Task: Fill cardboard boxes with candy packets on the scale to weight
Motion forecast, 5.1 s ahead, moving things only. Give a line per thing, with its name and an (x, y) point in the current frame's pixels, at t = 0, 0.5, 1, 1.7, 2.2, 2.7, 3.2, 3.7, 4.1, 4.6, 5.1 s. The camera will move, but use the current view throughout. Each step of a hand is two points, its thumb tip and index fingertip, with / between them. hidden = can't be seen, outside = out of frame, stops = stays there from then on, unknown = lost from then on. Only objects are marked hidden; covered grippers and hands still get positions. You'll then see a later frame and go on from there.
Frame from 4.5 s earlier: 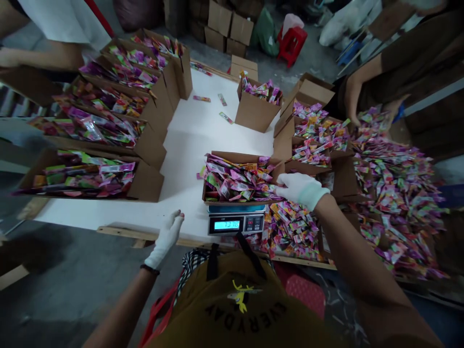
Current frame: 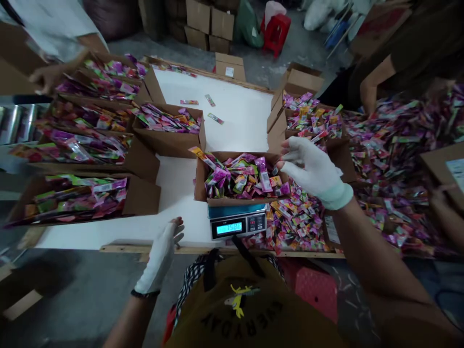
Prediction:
small bunch of candy packets: hidden (287, 202) (332, 165) (236, 184) (236, 184) (236, 184) (236, 184) (236, 184) (236, 184) hidden hidden
green and purple candy packet: hidden hidden hidden hidden hidden hidden (256, 149) (348, 161) (325, 160) hidden hidden
left hand: (174, 220)/(180, 220) (184, 232)/(186, 232) (197, 222)/(199, 222) (200, 245)/(201, 245) (214, 256)/(214, 258) (204, 246)/(205, 246) (193, 245)/(196, 244) (193, 232)/(195, 231) (196, 235)/(198, 234) (187, 238)/(189, 236) (190, 156)/(186, 150)
right hand: (275, 165)/(282, 146) (276, 206)/(281, 197) (322, 183)/(322, 176) unknown

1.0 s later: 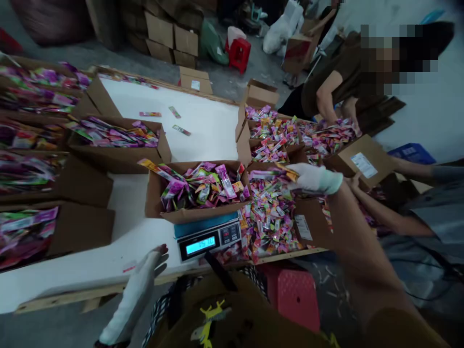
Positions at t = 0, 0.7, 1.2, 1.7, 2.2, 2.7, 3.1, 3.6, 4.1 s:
small bunch of candy packets: (287, 171) (197, 200) (197, 200) (197, 200) (197, 200) (197, 200) (197, 200) hidden hidden
green and purple candy packet: hidden hidden hidden hidden (212, 163) (297, 167) (277, 168) hidden hidden
left hand: (158, 249)/(163, 248) (163, 276)/(167, 275) (182, 285)/(184, 287) (168, 276)/(172, 275) (154, 278)/(160, 275) (153, 262)/(158, 259) (157, 265)/(162, 262) (146, 270)/(150, 267) (137, 177)/(136, 169)

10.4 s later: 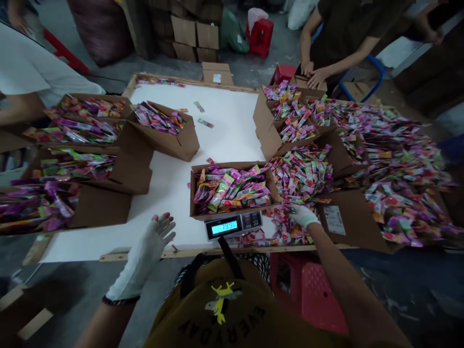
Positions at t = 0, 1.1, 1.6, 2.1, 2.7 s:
left hand: (157, 217)/(167, 216) (162, 217)/(170, 215) (166, 179)/(171, 178) (153, 222)/(159, 219) (170, 207)/(176, 206)

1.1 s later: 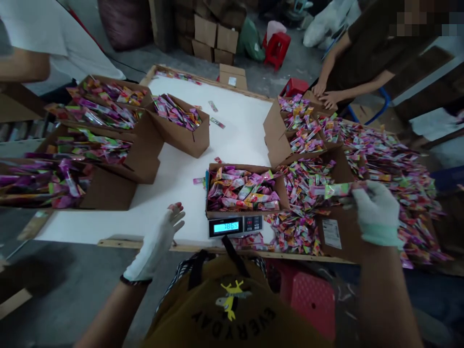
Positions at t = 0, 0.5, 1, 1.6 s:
left hand: (172, 208)/(179, 207) (189, 171)/(190, 171) (164, 211)/(168, 210) (182, 199)/(187, 199)
right hand: (345, 187)/(352, 187) (283, 184)/(269, 169) (314, 182)/(312, 175) (269, 195)/(266, 197)

